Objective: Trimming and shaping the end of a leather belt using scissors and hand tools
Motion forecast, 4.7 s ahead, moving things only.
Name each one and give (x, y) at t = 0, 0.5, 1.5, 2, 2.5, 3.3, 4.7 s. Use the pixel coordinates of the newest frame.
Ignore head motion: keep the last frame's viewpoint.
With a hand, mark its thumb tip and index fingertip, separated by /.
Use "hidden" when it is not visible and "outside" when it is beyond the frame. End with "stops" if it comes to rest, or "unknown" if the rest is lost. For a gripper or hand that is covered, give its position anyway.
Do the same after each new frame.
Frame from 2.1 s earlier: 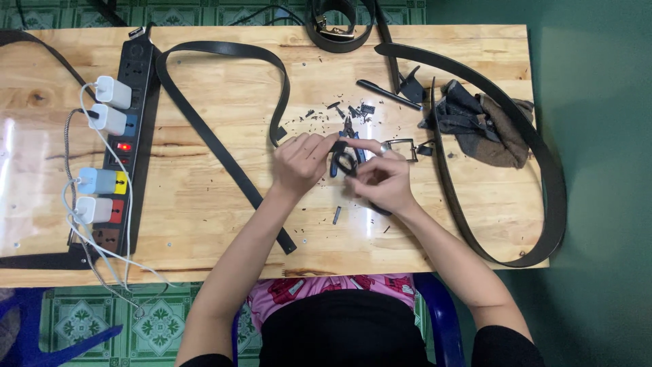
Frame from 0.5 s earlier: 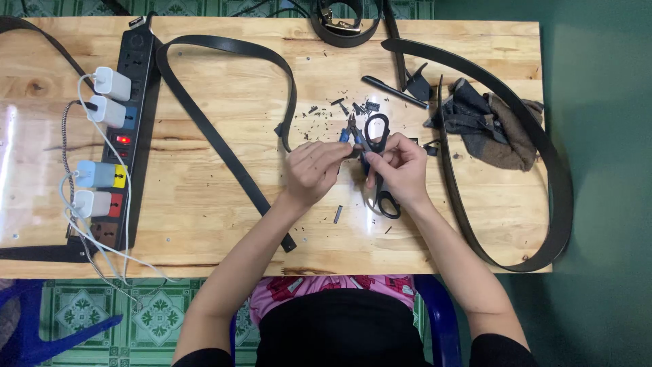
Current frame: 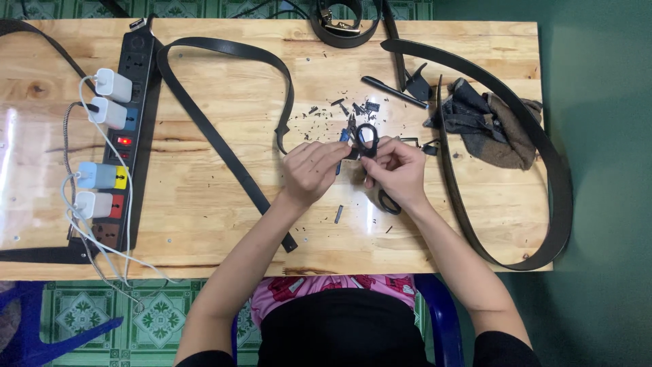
black-handled scissors: (371, 168) (370, 168) (370, 177) (368, 175) (370, 172) (367, 176) (389, 157)
left hand: (339, 150)/(351, 150) (340, 147)/(352, 149) (339, 148)/(345, 150) (339, 145)/(346, 149) (341, 149)/(347, 152) (338, 146)/(345, 150) (343, 143)/(342, 137)
right hand: (361, 160)/(370, 162) (362, 156)/(372, 162) (352, 165)/(365, 168) (356, 162)/(369, 165) (362, 157)/(372, 162) (356, 163)/(372, 167) (377, 142)/(391, 146)

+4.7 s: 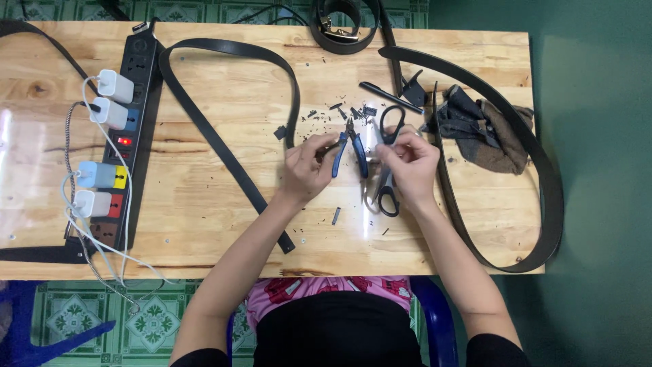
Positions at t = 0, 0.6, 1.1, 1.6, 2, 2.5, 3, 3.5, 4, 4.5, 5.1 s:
black-handled scissors: (386, 158) (401, 143) (379, 131) (364, 116) (379, 138) (388, 131) (352, 154) (346, 167) stops
left hand: (341, 145)/(340, 138) (333, 142)/(338, 137) (343, 145)/(336, 134) (332, 136)/(326, 123) (348, 150)/(332, 132) (325, 136)/(326, 140) (317, 142)/(321, 153) (317, 142)/(326, 148) (321, 142)/(330, 146) stops
right hand: (374, 144)/(388, 148) (404, 128)/(415, 134) (399, 132)/(402, 136) (370, 146)/(371, 139) (350, 161)/(356, 147) (364, 148)/(374, 138) (354, 188)/(349, 181) (357, 197)/(343, 192) (357, 199)/(348, 191) (350, 198)/(353, 193) (357, 194)/(353, 187)

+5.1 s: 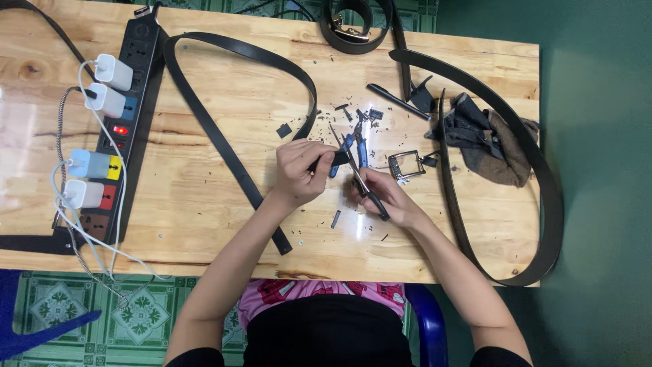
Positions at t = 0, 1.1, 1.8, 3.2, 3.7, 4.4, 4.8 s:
black-handled scissors: (356, 171) (354, 170) (358, 180) (362, 172) (362, 176) (361, 183) (361, 185)
left hand: (333, 148)/(339, 157) (334, 150)/(336, 159) (326, 150)/(336, 160) (331, 150)/(338, 151) (334, 151)/(335, 157) (345, 162)/(347, 167) (349, 166)/(345, 171)
right hand: (363, 201)/(357, 192) (359, 201)/(358, 201) (348, 202)/(350, 192) (357, 193)/(379, 183) (358, 203)/(380, 190) (351, 214)/(381, 204) (354, 224)/(387, 213)

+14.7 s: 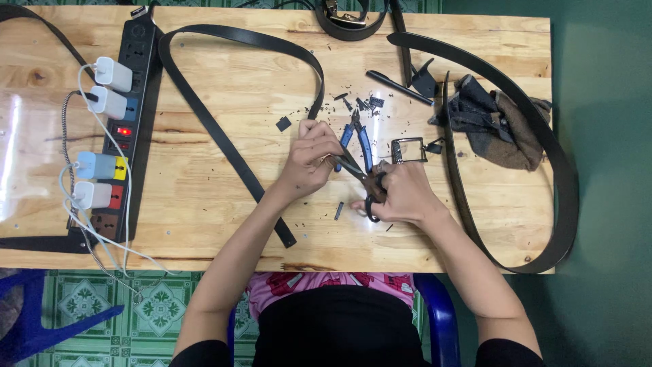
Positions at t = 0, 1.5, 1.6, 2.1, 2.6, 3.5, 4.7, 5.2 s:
black-handled scissors: (367, 180) (368, 179) (367, 178) (367, 182) (367, 176) (379, 177) (364, 165) (356, 178)
left hand: (348, 156)/(343, 163) (348, 159)/(344, 163) (347, 159)/(344, 165) (348, 160)/(341, 166) (349, 159)/(344, 165) (346, 158)/(344, 141) (323, 143)/(326, 146) (334, 147)/(338, 153)
right hand: (354, 207)/(386, 203) (353, 206)/(389, 198) (353, 209)/(388, 197) (354, 209)/(387, 200) (355, 200)/(387, 197) (351, 187)/(363, 200) (341, 198)/(367, 176) (338, 215)/(361, 192)

